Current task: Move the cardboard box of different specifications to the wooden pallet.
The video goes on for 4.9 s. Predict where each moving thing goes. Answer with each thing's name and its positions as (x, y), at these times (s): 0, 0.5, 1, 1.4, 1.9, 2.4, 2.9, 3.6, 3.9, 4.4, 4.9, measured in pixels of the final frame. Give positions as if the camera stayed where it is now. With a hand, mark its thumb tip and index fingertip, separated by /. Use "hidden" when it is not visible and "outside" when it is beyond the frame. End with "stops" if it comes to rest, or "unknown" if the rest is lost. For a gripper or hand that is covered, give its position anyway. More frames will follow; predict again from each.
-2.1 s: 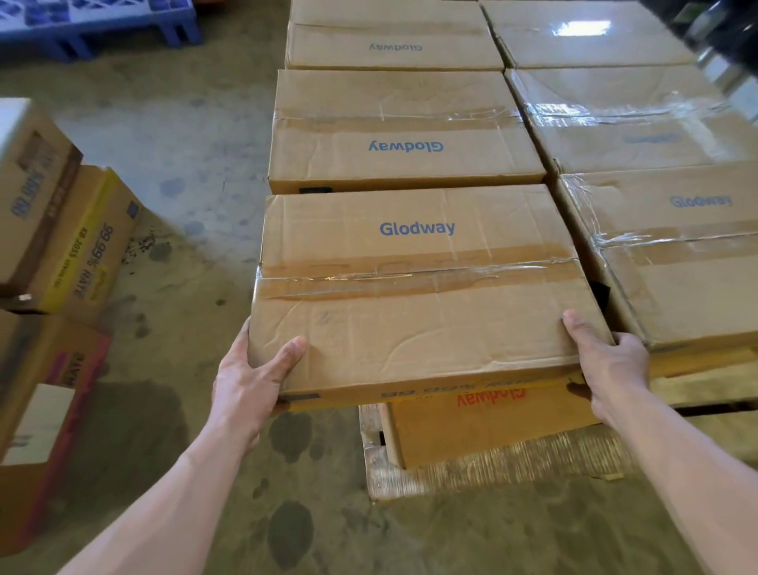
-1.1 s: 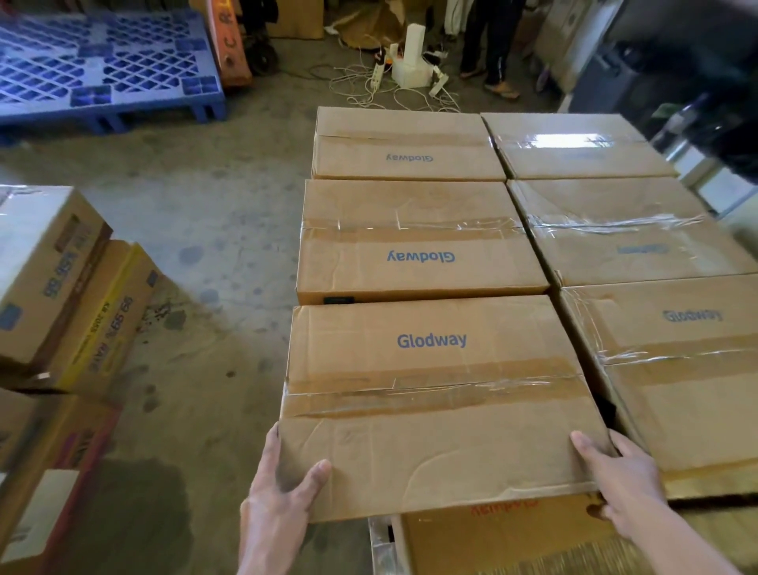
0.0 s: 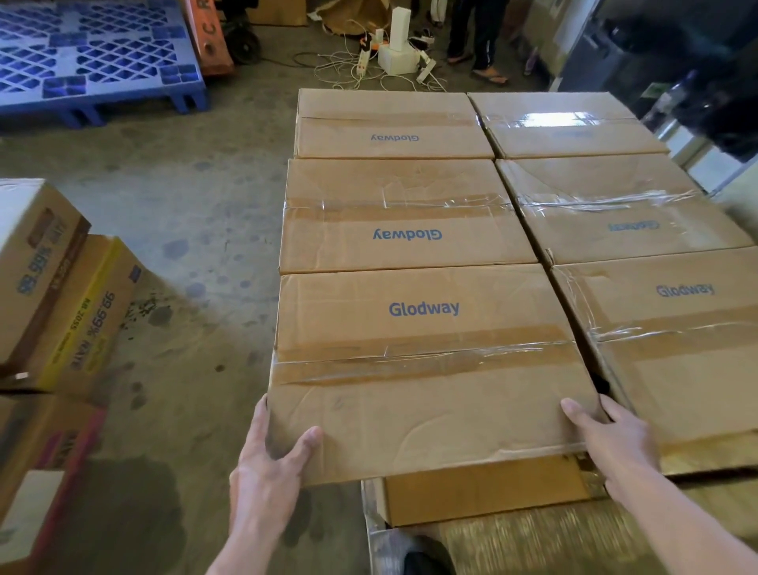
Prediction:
Glodway cardboard box with yellow stripe: (426, 368) (351, 372) stops
Glodway cardboard box with blue print: hidden hidden outside outside outside outside hidden hidden hidden outside (746, 269)
left hand: (319, 425)/(265, 390) (274, 452)/(200, 414) unknown
right hand: (561, 398)/(596, 396) (562, 401)/(594, 392) outside unknown

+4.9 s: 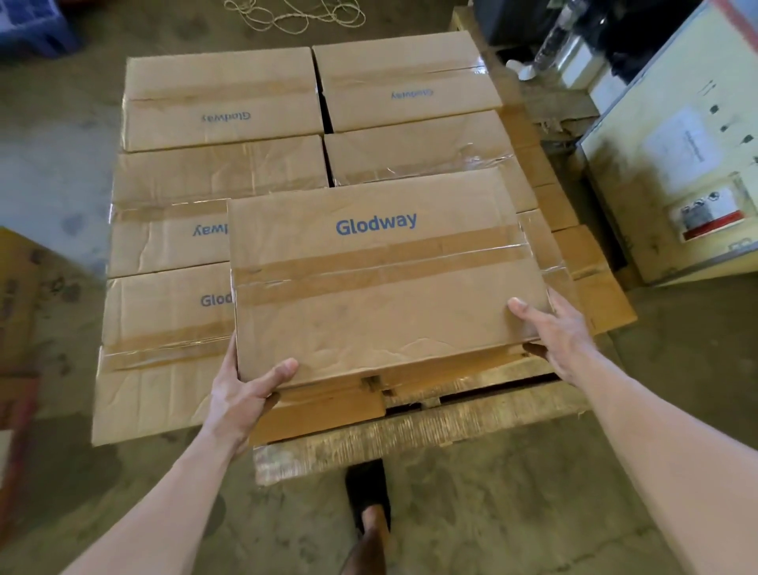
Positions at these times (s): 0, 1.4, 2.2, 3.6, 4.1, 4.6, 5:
Glodway cardboard box with blue print: (385, 279) (414, 291) stops
Glodway cardboard box with white label: outside outside outside outside outside outside (42, 364)
right hand: (512, 302)/(527, 284) outside outside outside outside (112, 404)/(180, 369) (142, 388)/(193, 349)

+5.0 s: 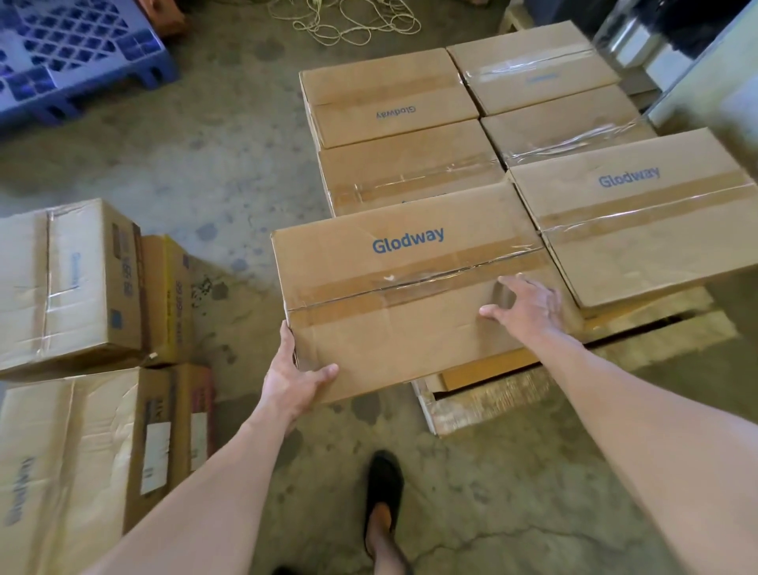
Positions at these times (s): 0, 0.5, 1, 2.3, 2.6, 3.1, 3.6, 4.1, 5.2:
creased Glodway cardboard box with white label: (77, 468) (77, 468) (77, 468) (77, 468) (71, 484) outside outside outside (600, 24)
left hand: (339, 370)/(290, 318) (343, 357)/(289, 311) (200, 408)/(155, 368) (77, 553)/outside (89, 552)/outside outside outside outside (541, 65)/(469, 91)
right hand: (479, 308)/(500, 278) (494, 310)/(513, 276) (367, 371)/(399, 335) (92, 398)/(108, 364) (101, 402)/(121, 376) outside outside outside (720, 15)/(719, 26)

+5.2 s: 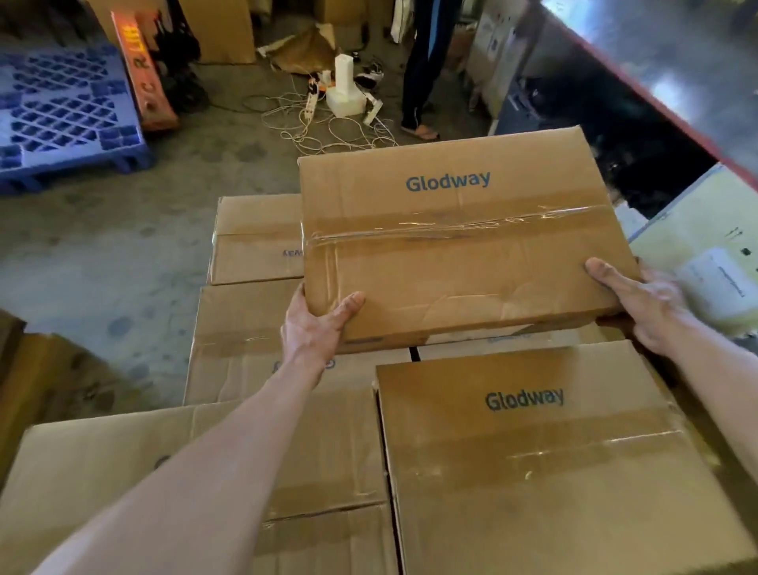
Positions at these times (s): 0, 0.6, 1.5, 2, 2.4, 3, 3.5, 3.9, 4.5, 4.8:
creased Glodway cardboard box with white label: (462, 237) (480, 288) (466, 286) stops
left hand: (368, 287)/(318, 281) (410, 332)/(361, 335) outside unknown
right hand: (591, 257)/(604, 256) (558, 313)/(589, 314) (172, 466)/(238, 390) unknown

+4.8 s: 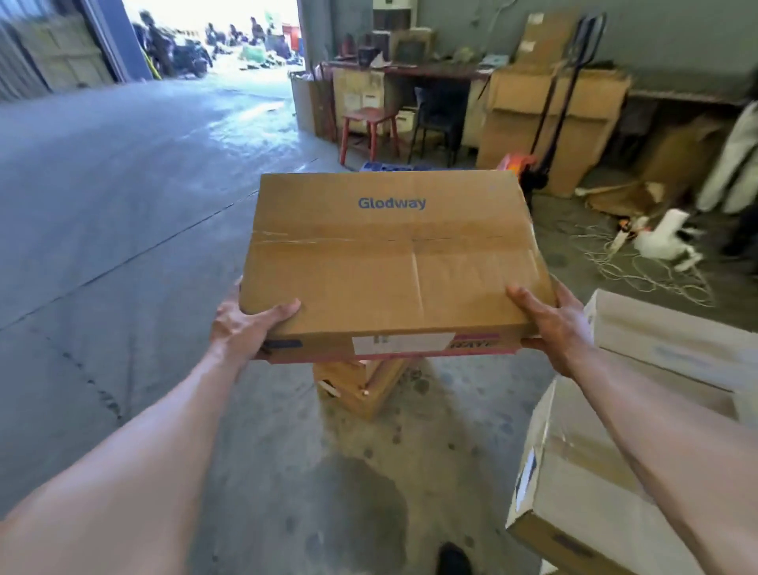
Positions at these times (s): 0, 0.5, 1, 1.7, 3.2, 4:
Glodway cardboard box with pink stripe: (393, 261) (646, 235) (687, 308) (680, 363) hidden hidden
left hand: (304, 303)/(271, 285) (543, 241)/(497, 215) (603, 308)/(562, 295) (591, 368)/(572, 358) (343, 210)/(326, 212) (378, 316)/(356, 333)
right hand: (511, 282)/(535, 270) outside outside (756, 430)/outside (395, 207)/(405, 205) (403, 274)/(406, 270)

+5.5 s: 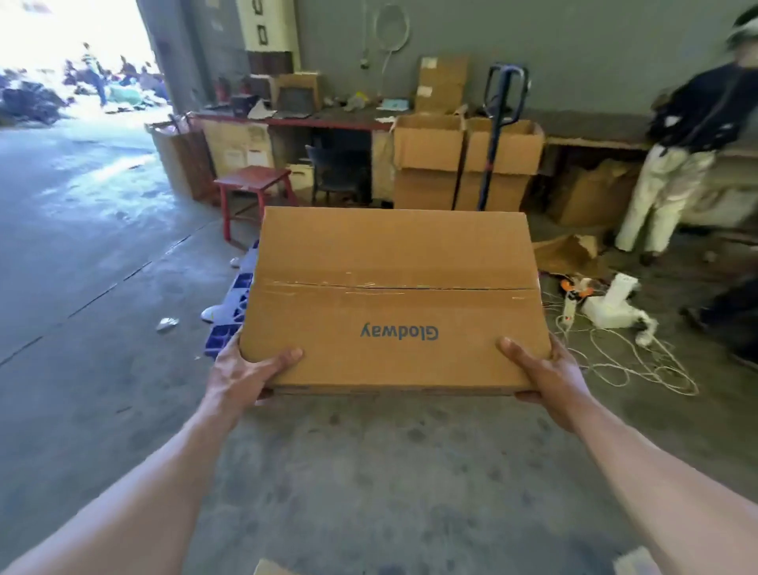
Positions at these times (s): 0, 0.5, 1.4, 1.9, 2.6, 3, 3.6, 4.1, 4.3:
Glodway cardboard box marked KB-2099: (397, 299) outside outside outside outside outside outside outside outside
left hand: (299, 353)/(270, 333) (636, 269)/(608, 250) outside outside outside outside outside outside outside
right hand: (501, 341)/(521, 326) outside outside outside outside outside outside outside outside

